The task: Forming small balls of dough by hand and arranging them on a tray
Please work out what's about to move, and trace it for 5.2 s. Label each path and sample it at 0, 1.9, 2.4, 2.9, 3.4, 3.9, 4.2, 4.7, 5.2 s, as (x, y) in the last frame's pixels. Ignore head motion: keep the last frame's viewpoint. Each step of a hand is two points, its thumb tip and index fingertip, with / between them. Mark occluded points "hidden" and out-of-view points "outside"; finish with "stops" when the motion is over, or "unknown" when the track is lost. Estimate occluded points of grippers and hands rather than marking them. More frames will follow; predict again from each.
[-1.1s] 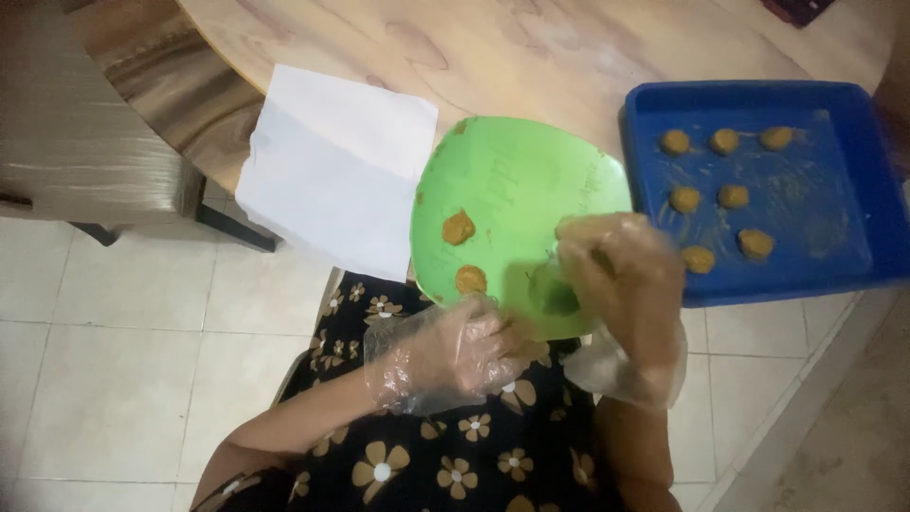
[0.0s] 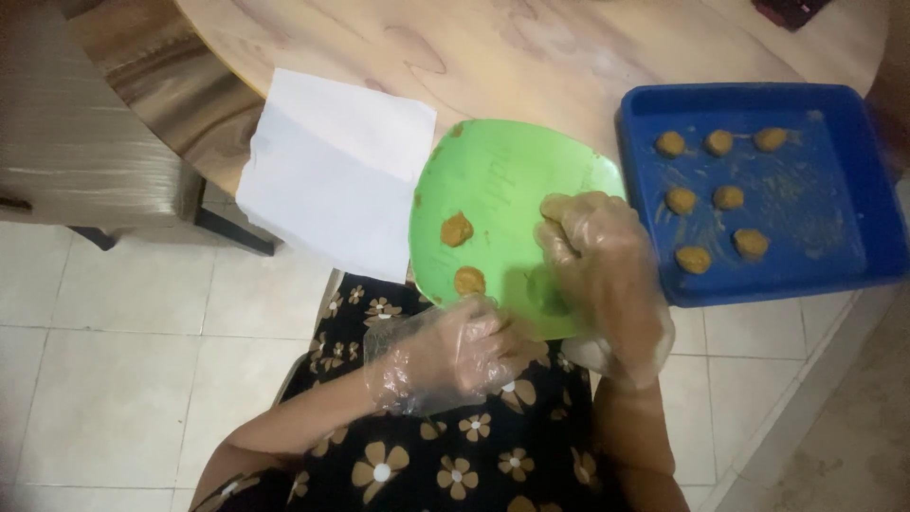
brown dough ball: (552, 212) (546, 231) (548, 223) (549, 215) (551, 207) (538, 221) hidden hidden hidden
left hand: (523, 345)/(527, 318) (521, 351)/(522, 348) (529, 351)/(523, 354) (523, 370)/(518, 356) (522, 357)/(519, 357) (526, 359)/(520, 354) (530, 358)/(516, 350) (523, 372)/(516, 355) (522, 347)/(525, 343)
right hand: (529, 224)/(548, 223) (546, 239)/(563, 240) (533, 240)/(560, 235) (533, 253)/(561, 261) (543, 233)/(555, 234) (526, 223)/(548, 207) (501, 238)/(504, 189) (528, 234)/(519, 224) (516, 246)/(520, 245)

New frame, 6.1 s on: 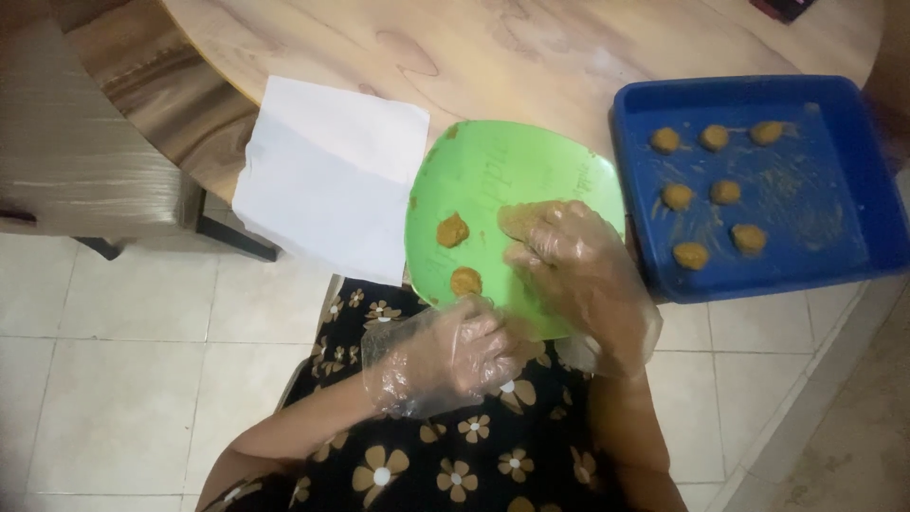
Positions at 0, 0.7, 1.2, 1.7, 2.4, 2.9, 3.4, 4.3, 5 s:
left hand: (524, 372)/(512, 365) (524, 356)/(511, 357) (526, 371)/(513, 362) (525, 366)/(518, 356) (520, 364)/(516, 351) (525, 354)/(519, 353) (517, 352)/(510, 346) (512, 356)/(509, 355) (513, 338)/(507, 327)
right hand: (489, 257)/(515, 245) (499, 250)/(529, 254) (496, 260)/(523, 252) (493, 257)/(523, 253) (499, 253)/(529, 251) (499, 251)/(522, 251) (512, 247)/(518, 253) (532, 238)/(535, 247) (531, 246)/(545, 264)

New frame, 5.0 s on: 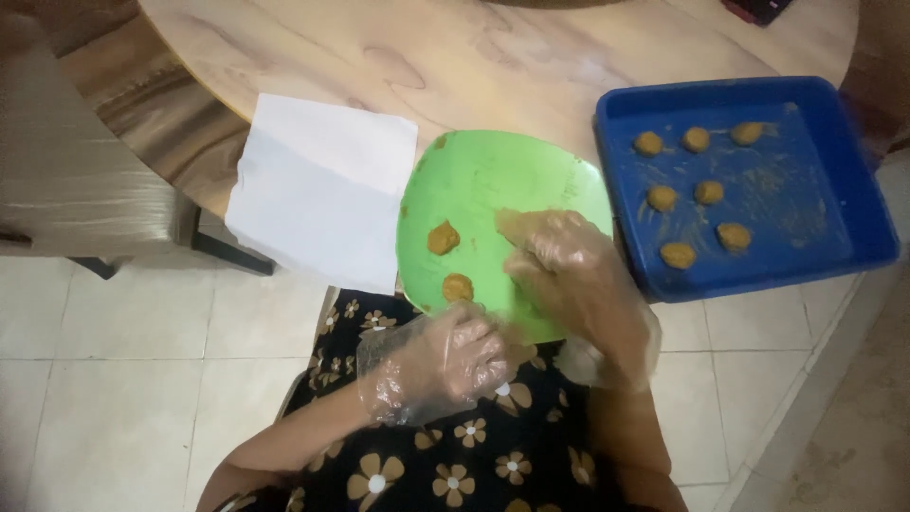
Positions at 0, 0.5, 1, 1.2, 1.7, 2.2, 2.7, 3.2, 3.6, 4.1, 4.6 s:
brown dough ball: (442, 239) (442, 239) (442, 239) (442, 239) (442, 239) (448, 238) (453, 236) (500, 261) (508, 227) (513, 241) (503, 239)
left hand: (505, 340)/(499, 329) (513, 379)/(507, 333) (490, 384)/(513, 353) (510, 379)/(503, 329) (495, 376)/(497, 324) (506, 346)/(504, 338) (516, 368)/(504, 355) (522, 378)/(516, 352) (520, 357)/(517, 350) (514, 343)/(522, 346) (522, 348)/(518, 348)
right hand: (519, 248)/(534, 266) (743, 184)/(739, 179) (777, 169)/(779, 157) (764, 168)/(773, 155) (777, 159)/(766, 162) (457, 258)/(420, 231) (458, 246)/(445, 244) (508, 276)/(512, 281) (520, 278)/(512, 258) (523, 250)/(530, 231) (496, 271)/(510, 270)

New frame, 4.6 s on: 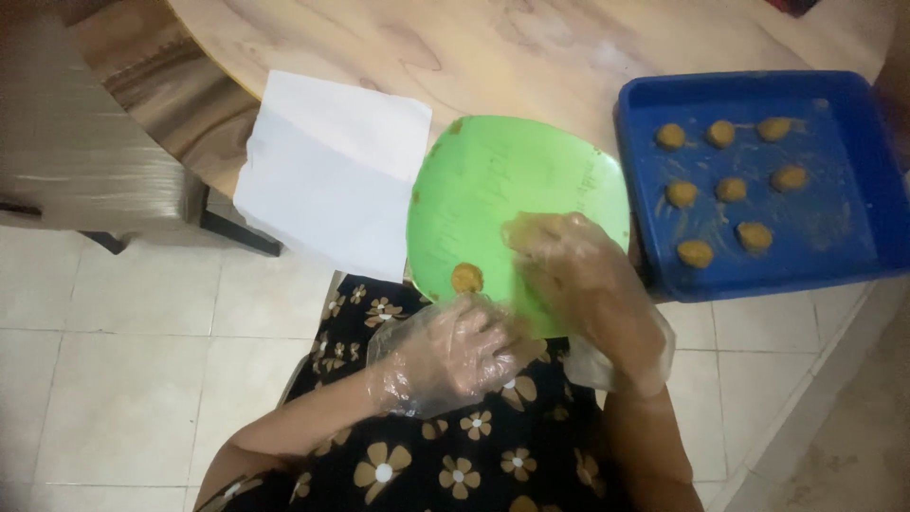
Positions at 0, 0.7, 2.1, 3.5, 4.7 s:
brown dough ball: (513, 235) (534, 220) (519, 222) hidden hidden
right hand: (506, 268)/(519, 267) (516, 249)/(531, 245) (516, 247)/(533, 248) (530, 247)/(557, 267) (513, 250)/(546, 250)

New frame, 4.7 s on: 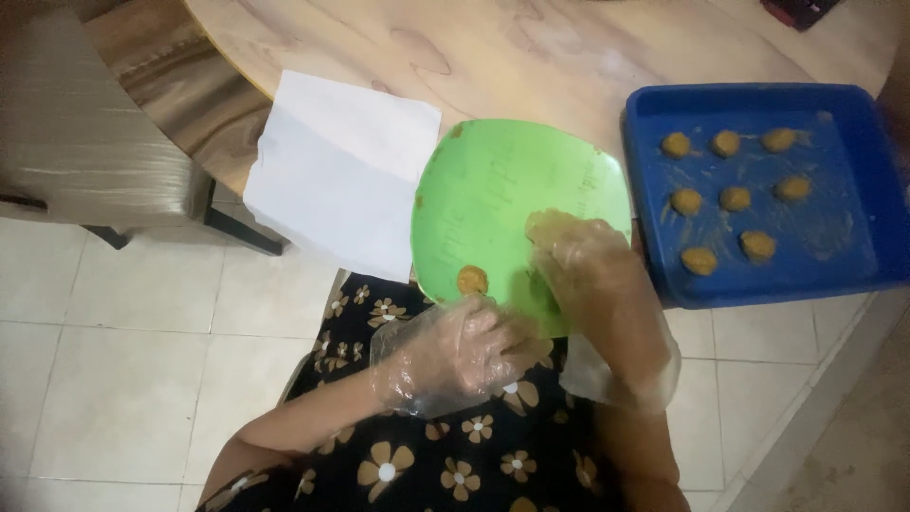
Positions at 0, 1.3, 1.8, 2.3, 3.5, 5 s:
brown dough ball: hidden hidden hidden hidden (549, 242) (528, 225)
left hand: (532, 337)/(535, 347) (528, 345)/(534, 353) (527, 352)/(537, 351) (515, 340)/(521, 349) (539, 343)/(544, 349) (517, 357)/(511, 354)
right hand: (523, 252)/(555, 253) (526, 239)/(557, 261) (579, 261)/(598, 272) (536, 270)/(567, 276) (511, 257)/(538, 239) (511, 249)/(553, 275)

